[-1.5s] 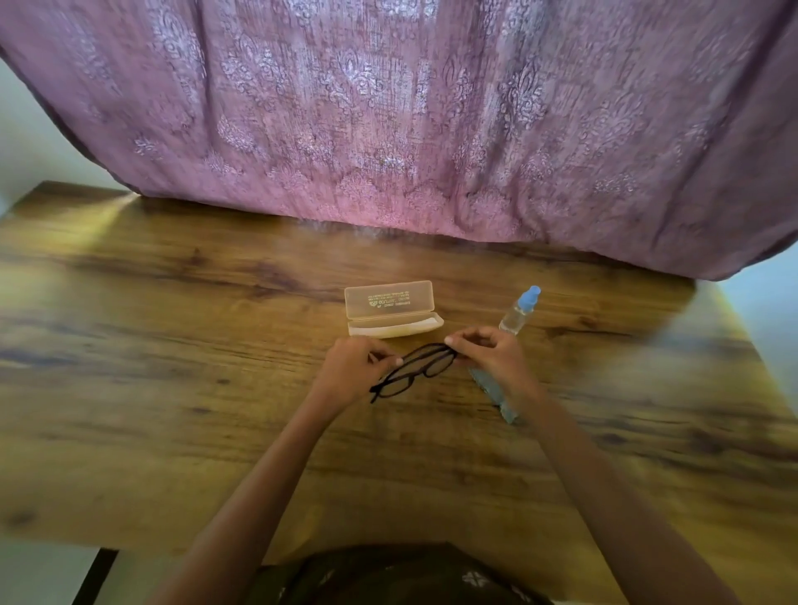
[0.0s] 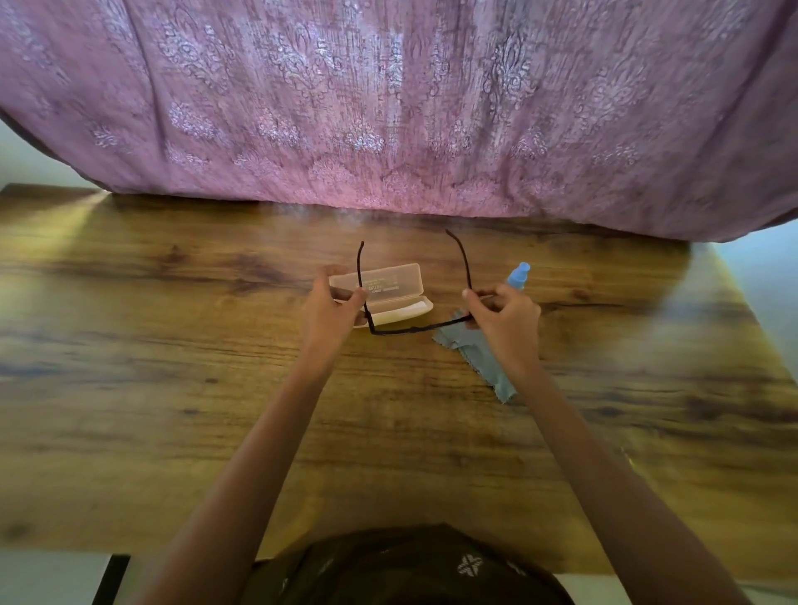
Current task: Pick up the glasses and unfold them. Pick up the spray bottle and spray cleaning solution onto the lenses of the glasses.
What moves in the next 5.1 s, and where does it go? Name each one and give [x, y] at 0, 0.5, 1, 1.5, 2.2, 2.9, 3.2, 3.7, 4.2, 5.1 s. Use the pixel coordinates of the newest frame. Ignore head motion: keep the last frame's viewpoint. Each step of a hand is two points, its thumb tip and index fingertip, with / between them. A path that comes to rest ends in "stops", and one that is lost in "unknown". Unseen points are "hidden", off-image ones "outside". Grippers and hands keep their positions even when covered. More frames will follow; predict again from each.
black-framed glasses: [418, 328] [436, 305] [449, 262] [449, 248] [443, 283] [434, 288] [432, 289] [437, 293] [433, 292] [428, 289]
small clear spray bottle with blue top: [515, 281] [515, 281] [517, 285] [514, 285] [460, 312] [451, 315] [447, 324] [495, 303] [496, 304] [514, 295]
left hand: [362, 288]/[345, 269] [379, 306]/[390, 285] [373, 266]/[387, 250] [381, 262]/[388, 245] [382, 302]/[387, 282] [377, 308]/[386, 288] [377, 312]/[388, 288] [368, 314]/[374, 291] [365, 313]/[370, 293] [363, 313]/[365, 292]
right hand: [467, 291]/[469, 293] [471, 280]/[469, 283] [503, 272]/[510, 277] [495, 286]/[518, 266] [436, 333]/[449, 285] [424, 333]/[434, 284] [423, 340]/[428, 292] [461, 315]/[480, 270] [465, 317]/[483, 270] [500, 300]/[512, 291]

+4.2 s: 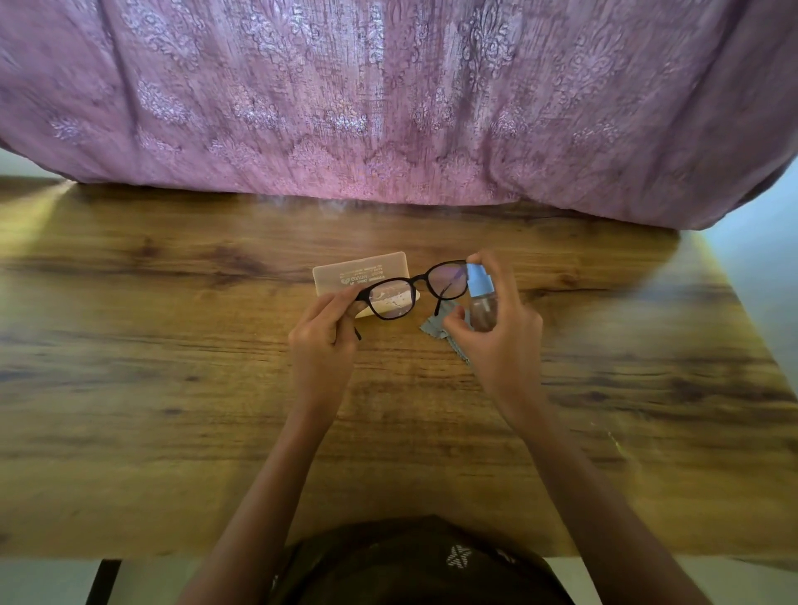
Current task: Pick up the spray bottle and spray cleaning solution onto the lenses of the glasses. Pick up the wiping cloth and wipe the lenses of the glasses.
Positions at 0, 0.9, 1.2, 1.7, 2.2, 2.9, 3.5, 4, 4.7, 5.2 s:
small clear spray bottle with blue top: [481, 297] [501, 284] [504, 287] [503, 295] stops
gray wiping cloth: [445, 331] [445, 331] [445, 331] [445, 331] [464, 359] [429, 377] [426, 357] [406, 372] [420, 357] [416, 349]
left hand: [349, 305]/[354, 284] [348, 305]/[348, 283] [349, 304]/[348, 283] [349, 305]/[350, 283] [347, 308]/[348, 284] [355, 318]/[358, 295] [358, 315]/[361, 294] [357, 314]/[364, 292] [361, 314]/[366, 292] [364, 316]/[368, 292]
right hand: [452, 307]/[469, 258] [488, 287]/[500, 278] [491, 293]/[503, 289] [482, 313]/[514, 299] [467, 359]/[481, 359] [424, 317]/[430, 294] [416, 309]/[423, 291] [397, 324]/[398, 303] [411, 307]/[413, 292] [403, 307]/[404, 290]

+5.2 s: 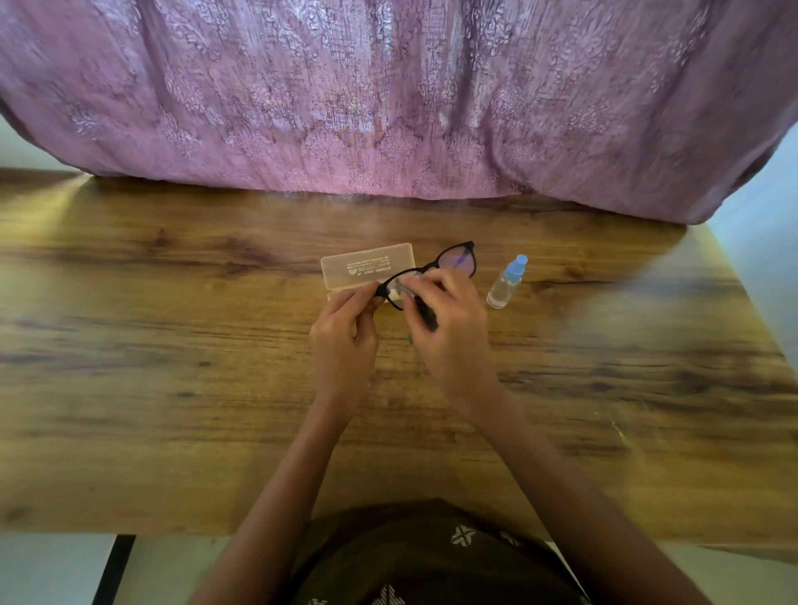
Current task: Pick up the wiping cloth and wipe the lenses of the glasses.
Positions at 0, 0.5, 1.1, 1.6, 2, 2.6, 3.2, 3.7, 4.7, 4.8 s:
gray wiping cloth: [421, 309] [414, 308] [418, 306] [417, 324] [433, 315] [432, 305] [421, 309] [432, 310] [416, 325] [416, 322]
right hand: [409, 293]/[410, 277] [400, 294]/[402, 277] [407, 291]/[406, 273] [406, 312]/[403, 290] [418, 309]/[419, 290] [420, 291]/[419, 275] [409, 295]/[406, 277] [425, 283]/[424, 265] [404, 306]/[402, 286] [402, 302]/[399, 282]

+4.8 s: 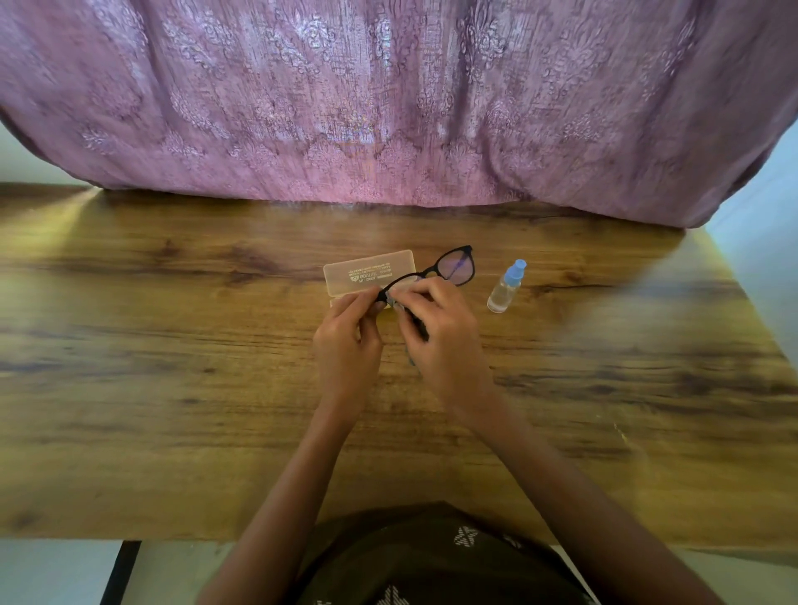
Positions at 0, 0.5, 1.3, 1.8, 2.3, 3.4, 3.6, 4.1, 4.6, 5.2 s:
black-framed glasses: [429, 271] [428, 269] [424, 268] [424, 268] [420, 270] [411, 286] stops
gray wiping cloth: [416, 326] [422, 311] [427, 324] [430, 321] [445, 302] [454, 304] [454, 306] [459, 301] [465, 296] [464, 294]
left hand: [370, 308]/[377, 283] [372, 306]/[377, 285] [369, 303]/[374, 283] [369, 304]/[374, 283] [368, 307]/[371, 286] [410, 273]/[417, 306] [408, 273]/[413, 304] stops
right hand: [402, 306]/[399, 287] [412, 296]/[411, 277] [416, 308]/[416, 287] [419, 305]/[419, 283] [435, 275]/[432, 258] [446, 274]/[448, 258] [444, 274]/[447, 257] [449, 271]/[450, 254] stops

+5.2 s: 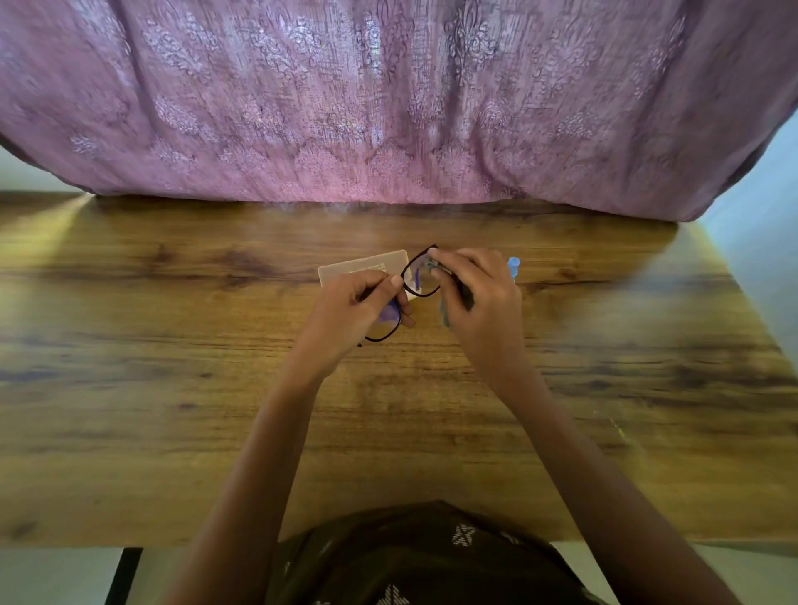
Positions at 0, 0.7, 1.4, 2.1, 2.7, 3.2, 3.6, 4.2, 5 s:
gray wiping cloth: [458, 293] [457, 289] [448, 296] [462, 294] [466, 292] [444, 302] [441, 305] [461, 296] [448, 298]
right hand: [442, 269]/[441, 251] [441, 266]/[439, 250] [431, 272]/[429, 256] [446, 265]/[444, 252] [450, 262]/[447, 248] [423, 277]/[419, 260] [420, 280]/[416, 262] [442, 268]/[438, 253] [423, 271]/[419, 253]

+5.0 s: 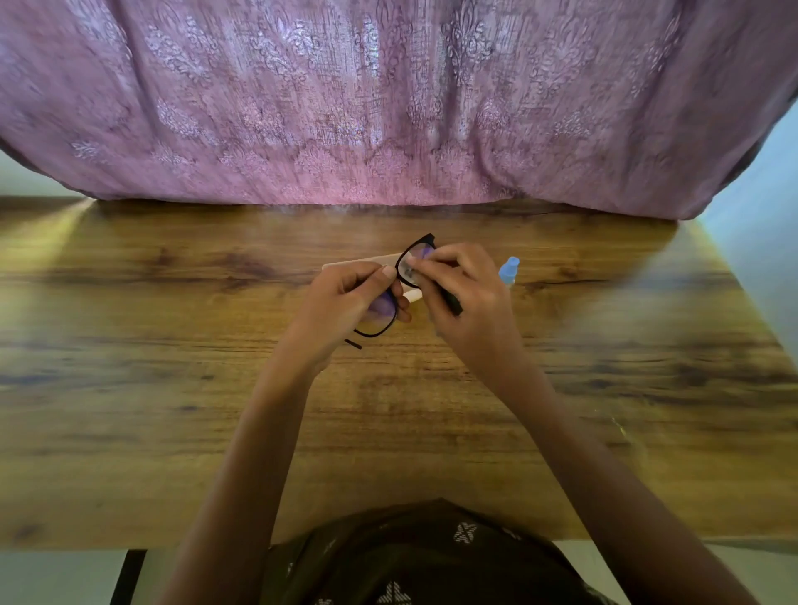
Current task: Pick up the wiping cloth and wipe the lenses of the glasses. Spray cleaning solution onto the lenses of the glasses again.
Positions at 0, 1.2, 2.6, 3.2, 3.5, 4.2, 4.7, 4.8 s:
black-framed glasses: [398, 277] [397, 286] [405, 283] [399, 276] [394, 277] [406, 279] [417, 281] [419, 281]
small clear spray bottle with blue top: [507, 272] [507, 272] [507, 272] [507, 272] [498, 275] [463, 290] [413, 301] [414, 304]
gray wiping cloth: [448, 298] [463, 333] [457, 324] stops
left hand: [392, 265]/[407, 294] [390, 274]/[406, 309] [386, 280]/[384, 270] [365, 282]/[364, 277] [362, 288]/[361, 285] [350, 291]/[356, 285] [359, 304]/[368, 290] [360, 305]/[368, 290]
right hand: [423, 271]/[419, 254] [460, 305]/[457, 297] [428, 250]/[422, 257] [495, 284]/[506, 268] [496, 285]/[514, 258] [455, 319]/[467, 270] [400, 323]/[401, 275] [401, 326]/[402, 277]

